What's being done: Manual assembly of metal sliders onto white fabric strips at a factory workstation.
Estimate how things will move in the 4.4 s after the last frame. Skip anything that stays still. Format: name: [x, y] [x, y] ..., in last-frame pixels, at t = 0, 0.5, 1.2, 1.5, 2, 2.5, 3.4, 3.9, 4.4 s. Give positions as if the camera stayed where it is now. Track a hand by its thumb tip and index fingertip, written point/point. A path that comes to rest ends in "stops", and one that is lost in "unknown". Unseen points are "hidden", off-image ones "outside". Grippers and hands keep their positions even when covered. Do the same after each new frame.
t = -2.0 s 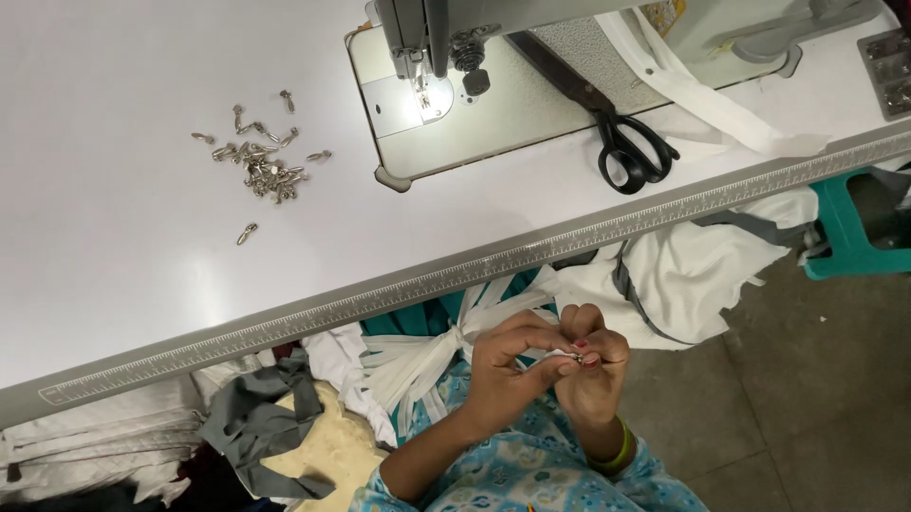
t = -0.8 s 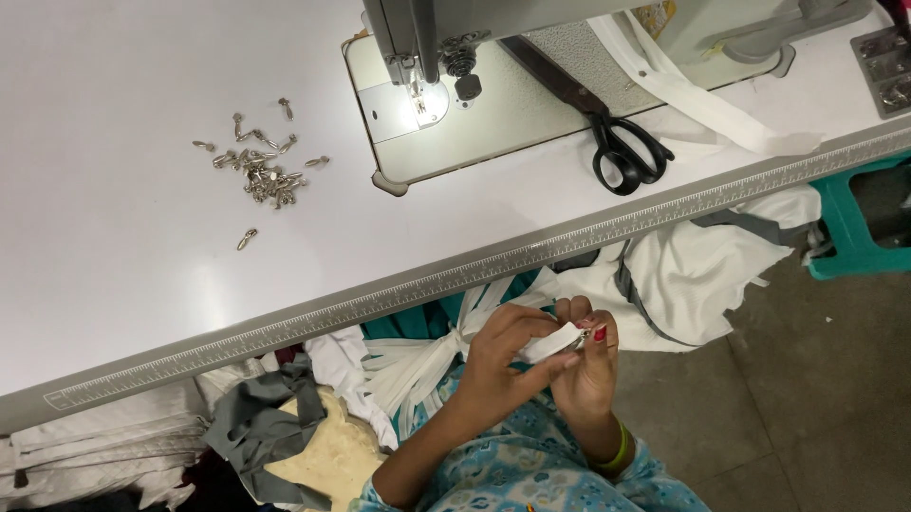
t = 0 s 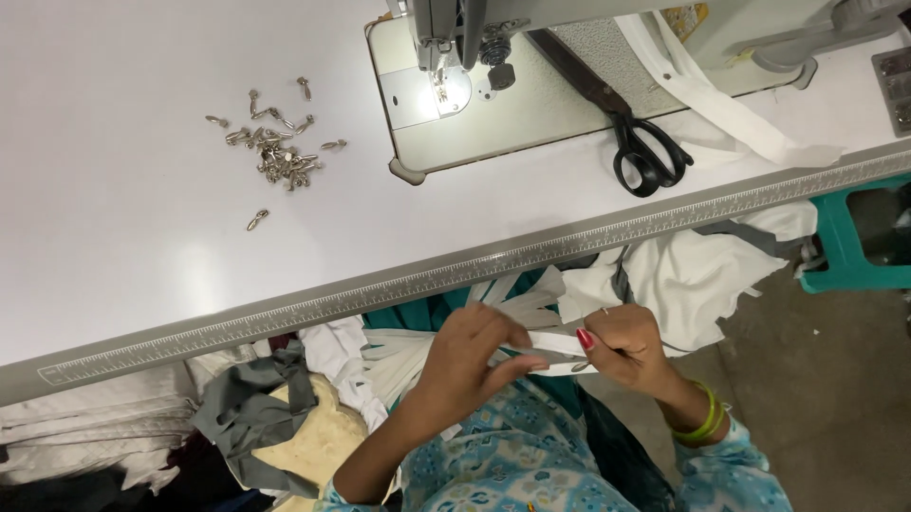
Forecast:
white zipper strip: [555, 353] [559, 363] [575, 368] [559, 355] [547, 346] [548, 362] [542, 366] [557, 369] [559, 387]
metal zipper slider: [579, 366] [574, 370] [565, 378] [557, 367] [566, 338] [567, 354] [576, 369] [589, 368] [575, 388]
left hand: [541, 370]/[520, 344] [593, 419]/[569, 426] [557, 382]/[545, 406] [549, 373]/[541, 395] [551, 363]/[536, 326] [558, 368]/[555, 346] [566, 381]/[554, 362] [576, 384]/[569, 366] [567, 392]/[556, 379]
right hand: [584, 337]/[612, 351] [585, 388]/[634, 385] [577, 391]/[563, 354] [578, 379]/[572, 343] [571, 338]/[565, 329] [573, 354]/[568, 345] [596, 370]/[577, 364] [609, 358]/[589, 362] [588, 378]/[588, 377]

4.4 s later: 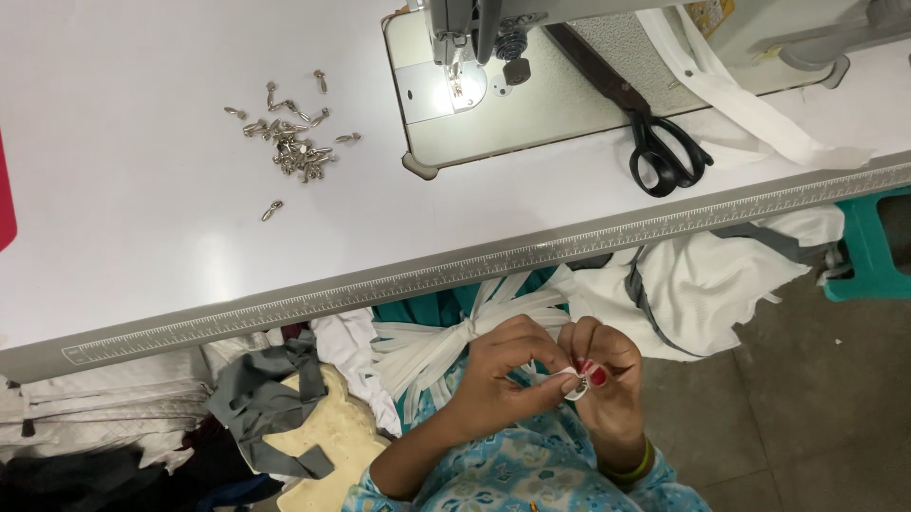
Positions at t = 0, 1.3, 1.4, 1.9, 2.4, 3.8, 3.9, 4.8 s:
white zipper strip: [567, 381] [554, 353] [557, 342] [582, 361] [576, 353] [556, 357] [556, 355] [713, 197]
metal zipper slider: [582, 383] hidden hidden hidden [581, 369] [560, 376] [564, 376] [646, 220]
left hand: [574, 386]/[563, 373] [566, 379]/[566, 347] [565, 364]/[554, 314] [598, 406]/[582, 414] [570, 375]/[561, 395] [555, 383]/[533, 389] [557, 386]/[536, 391] [523, 257]/[529, 244]
right hand: [596, 373]/[596, 373] [573, 338]/[601, 348] [585, 333]/[618, 347] [588, 379]/[626, 390] [586, 413]/[568, 333] [573, 378]/[568, 366] [571, 376]/[571, 371] unknown

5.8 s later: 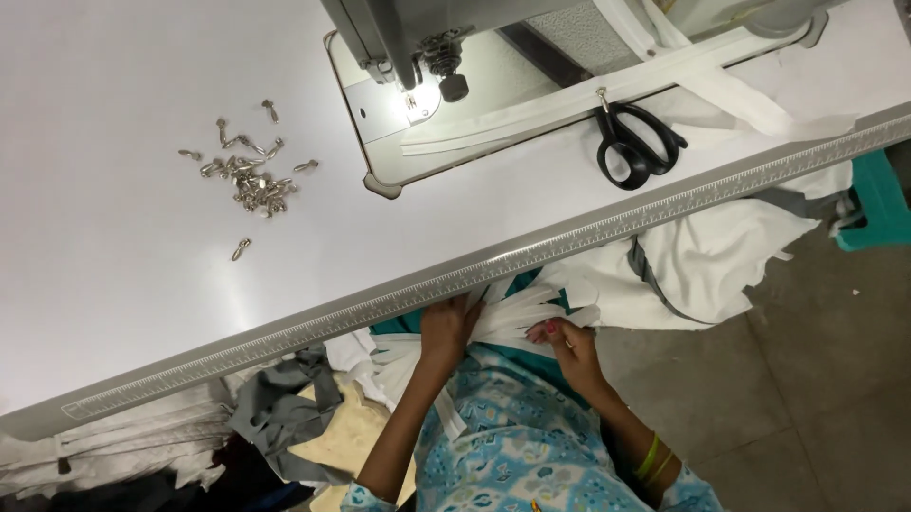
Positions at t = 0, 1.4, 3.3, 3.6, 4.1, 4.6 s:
white zipper strip: hidden [677, 296] [575, 301] [609, 304] [590, 294] [571, 304]
left hand: [480, 305]/[470, 285] [487, 325]/[476, 296] [254, 179]/[247, 168] [255, 218]/[248, 215] [252, 189]/[247, 182] [308, 168]/[302, 149]
right hand: [550, 325]/[535, 332] [873, 295]/[868, 297] [604, 306]/[612, 302] [615, 301]/[624, 295] [613, 285]/[621, 283] [587, 305]/[592, 297]

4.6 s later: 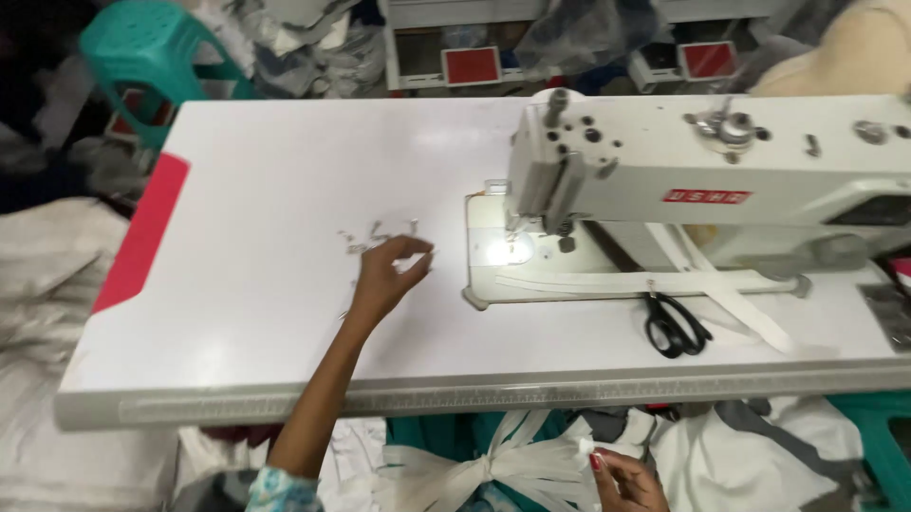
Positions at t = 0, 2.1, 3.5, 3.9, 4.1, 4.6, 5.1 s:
white zipper strip: [584, 458] hidden hidden hidden hidden [563, 433] [603, 428]
metal zipper slider: [430, 252] hidden hidden hidden hidden [568, 435] [610, 430]
right hand: [599, 463]/[606, 457] [528, 467]/[516, 454] unknown

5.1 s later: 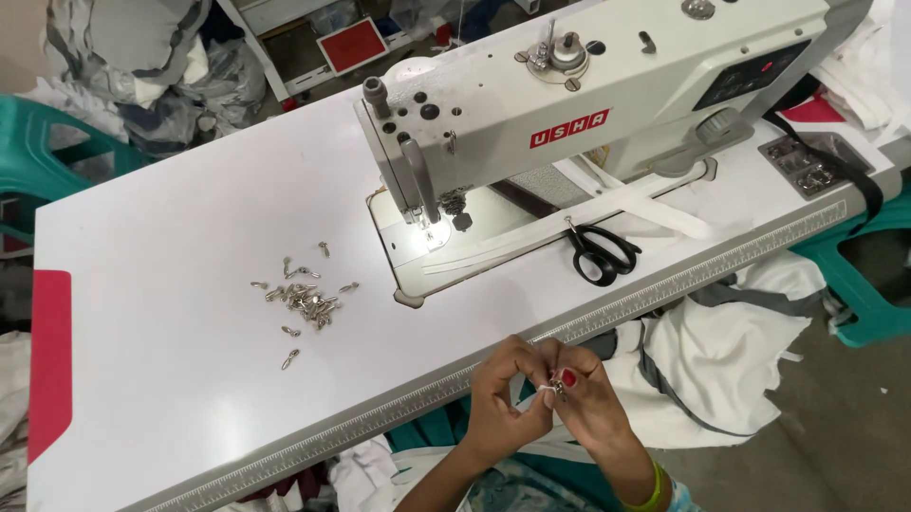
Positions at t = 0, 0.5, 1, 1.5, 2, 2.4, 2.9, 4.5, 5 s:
white zipper strip: [547, 391] [544, 389] [541, 380] [539, 376] [550, 370] [542, 373] [542, 395] [553, 430] [611, 432]
left hand: [551, 391]/[537, 387] [549, 387]/[538, 384] [547, 383]/[539, 381] [546, 377]/[538, 374] [546, 369]/[540, 364] [544, 371]/[536, 372] [545, 378]/[538, 353] [556, 427]/[556, 435] unknown
right hand: [569, 372]/[567, 385] [566, 371]/[564, 385] [561, 368]/[567, 382] [564, 365]/[560, 374] [568, 352]/[557, 348] [558, 363]/[558, 369] [573, 360]/[559, 385] [555, 415]/[583, 425] [631, 450]/[657, 473]

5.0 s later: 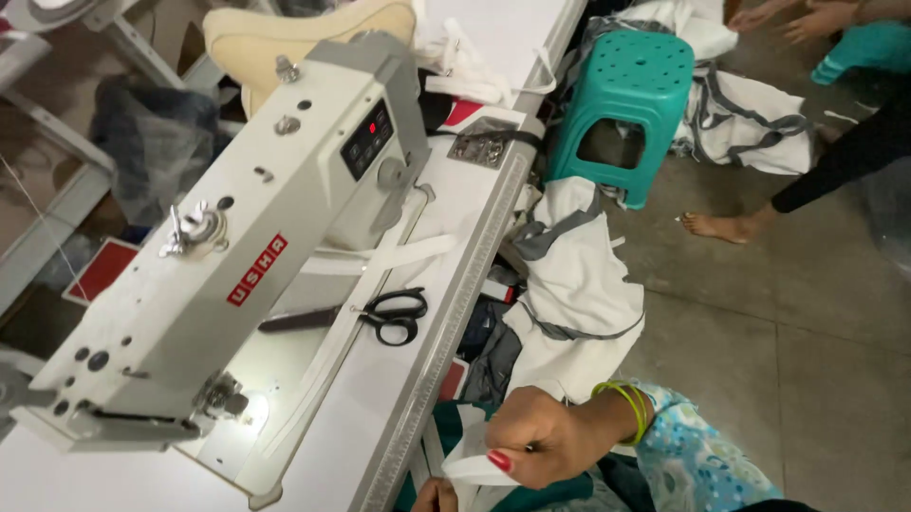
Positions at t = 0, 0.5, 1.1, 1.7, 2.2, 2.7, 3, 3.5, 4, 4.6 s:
white zipper strip: [470, 458] [486, 350] [357, 281] stops
metal zipper slider: hidden [426, 457] [344, 287] stops
white zipper strip: hidden hidden hidden [461, 445] [454, 463] [463, 460] [477, 415] [494, 407] [466, 429] [471, 492]
right hand: [493, 457]/[528, 452] [580, 181]/[590, 217] [503, 257]/[492, 268] [465, 450]/[463, 469] [474, 447]/[472, 465] [467, 428]/[450, 426] [507, 331]/[493, 319] [565, 288]/[559, 291] [488, 388]/[486, 373] [448, 482]/[440, 473]

